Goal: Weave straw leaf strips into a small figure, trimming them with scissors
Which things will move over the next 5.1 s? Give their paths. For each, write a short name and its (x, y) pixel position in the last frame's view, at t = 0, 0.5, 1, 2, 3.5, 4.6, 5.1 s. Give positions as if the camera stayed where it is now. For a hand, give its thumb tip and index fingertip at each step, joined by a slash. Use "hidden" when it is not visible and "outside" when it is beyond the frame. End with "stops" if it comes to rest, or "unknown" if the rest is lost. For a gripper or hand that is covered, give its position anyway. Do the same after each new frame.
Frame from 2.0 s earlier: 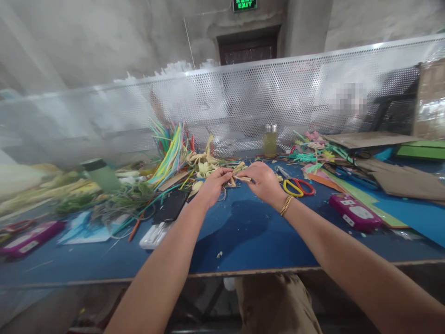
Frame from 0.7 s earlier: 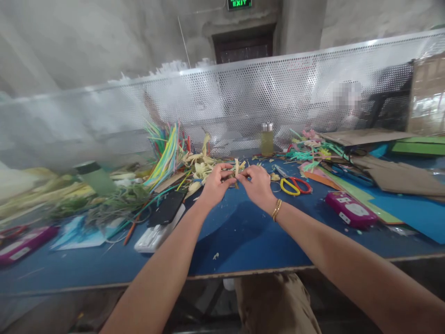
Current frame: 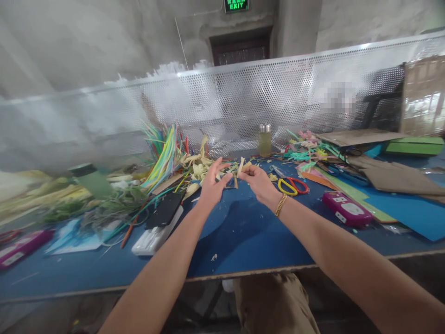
small woven straw leaf figure: (239, 173) (234, 172) (232, 172) (232, 175) (230, 174) (227, 175) (227, 178)
left hand: (231, 175)/(225, 160) (234, 176)/(234, 168) (228, 176)/(222, 172) (234, 179)/(230, 174) (227, 177)/(231, 175) (229, 174)/(226, 173) (226, 181)/(226, 178)
right hand: (238, 174)/(242, 174) (235, 174)/(235, 175) (233, 178)/(235, 179) (235, 177)/(238, 180) (237, 177)/(236, 182) (234, 176)/(233, 177) (230, 179)/(232, 183)

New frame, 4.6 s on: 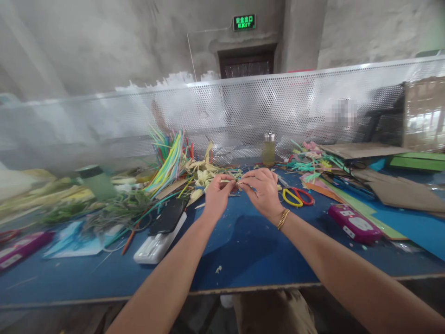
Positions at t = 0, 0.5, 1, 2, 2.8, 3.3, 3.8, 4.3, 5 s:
small woven straw leaf figure: (234, 183) (234, 186) (235, 183) (235, 187) (238, 186) (239, 187) (237, 189) stops
left hand: (236, 182)/(233, 181) (233, 189)/(233, 187) (231, 184)/(232, 182) (233, 191)/(233, 186) (238, 190)/(239, 186) (238, 193)/(240, 189) (236, 191)/(237, 189) (238, 194)/(239, 192) (234, 189)/(234, 187)

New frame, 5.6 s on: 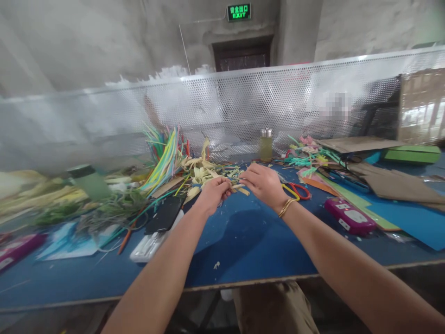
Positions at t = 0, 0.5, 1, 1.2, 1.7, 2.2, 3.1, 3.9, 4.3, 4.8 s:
left hand: (231, 187)/(231, 186) (230, 184)/(228, 183) (234, 184)/(233, 183) (234, 183)/(232, 183) (235, 183)/(235, 183) (237, 186)/(237, 184) (237, 184)/(233, 185) (241, 188)/(240, 184) (238, 185)/(236, 181) (240, 190)/(239, 180)
right hand: (241, 182)/(241, 181) (237, 186)/(235, 187) (238, 181)/(241, 188) (239, 184)/(241, 188) (239, 185)/(243, 189) (240, 186)/(243, 190) (239, 185)/(239, 187) (241, 185)/(243, 186) (240, 185)/(241, 183) (242, 185)/(239, 184)

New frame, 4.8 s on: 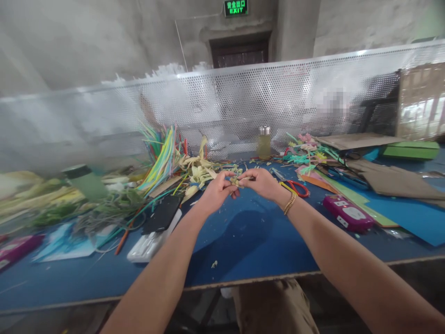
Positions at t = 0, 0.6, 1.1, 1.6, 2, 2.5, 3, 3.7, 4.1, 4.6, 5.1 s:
left hand: (238, 188)/(237, 178) (239, 189)/(239, 179) (238, 184)/(234, 186) (233, 181)/(231, 183) (235, 183)/(232, 185) (235, 184)/(229, 183) (238, 186)/(236, 190) (239, 191)/(233, 195) (237, 192)/(231, 195) (238, 190)/(238, 181) (237, 187)/(238, 182)
right hand: (240, 183)/(236, 182) (239, 182)/(241, 185) (236, 189)/(239, 187) (237, 187)/(241, 185) (237, 186)/(240, 180) (236, 187)/(241, 189) (240, 180)/(245, 183) (239, 192)/(243, 190) (240, 191)/(243, 190) (241, 191)/(241, 177) (239, 185)/(240, 180)

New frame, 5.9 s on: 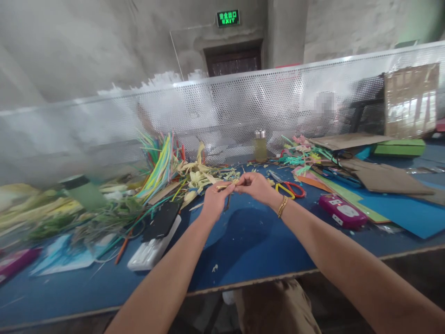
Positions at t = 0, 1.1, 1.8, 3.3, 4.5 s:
small woven straw leaf figure: (231, 186) (239, 192) (241, 193) (232, 193) (227, 187)
left hand: (236, 186)/(235, 186) (242, 189)/(235, 203) (239, 188)/(244, 201) (237, 190)/(237, 200) (224, 178)/(233, 185)
right hand: (233, 191)/(240, 189) (237, 185)/(238, 188) (238, 185)/(239, 188) (238, 185)/(238, 188) (230, 195)/(231, 190)

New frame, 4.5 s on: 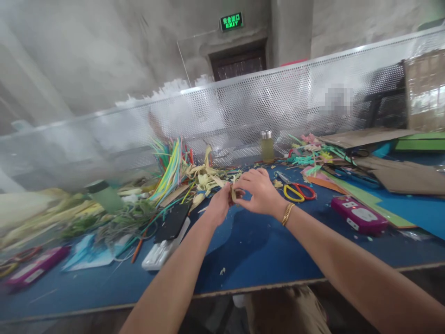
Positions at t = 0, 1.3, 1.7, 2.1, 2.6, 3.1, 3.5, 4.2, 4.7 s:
small woven straw leaf figure: (233, 190) (232, 189) (231, 184) (234, 187) (235, 187) (237, 191) (235, 194) (239, 188) (242, 189)
left hand: (230, 181)/(239, 187) (232, 189)/(235, 183) (233, 187)/(231, 181) (232, 187)/(233, 183) (235, 189)/(236, 180) (237, 195)/(237, 193) (235, 196)/(235, 195) (238, 191)/(230, 188) (238, 188)/(231, 199)
right hand: (235, 198)/(236, 193) (236, 192)/(239, 201) (246, 177)/(249, 189) (240, 187)/(238, 188) (241, 188)/(240, 189) (243, 189)/(244, 195) (243, 190)/(243, 196) (241, 189)/(240, 191) (239, 193)/(240, 193)

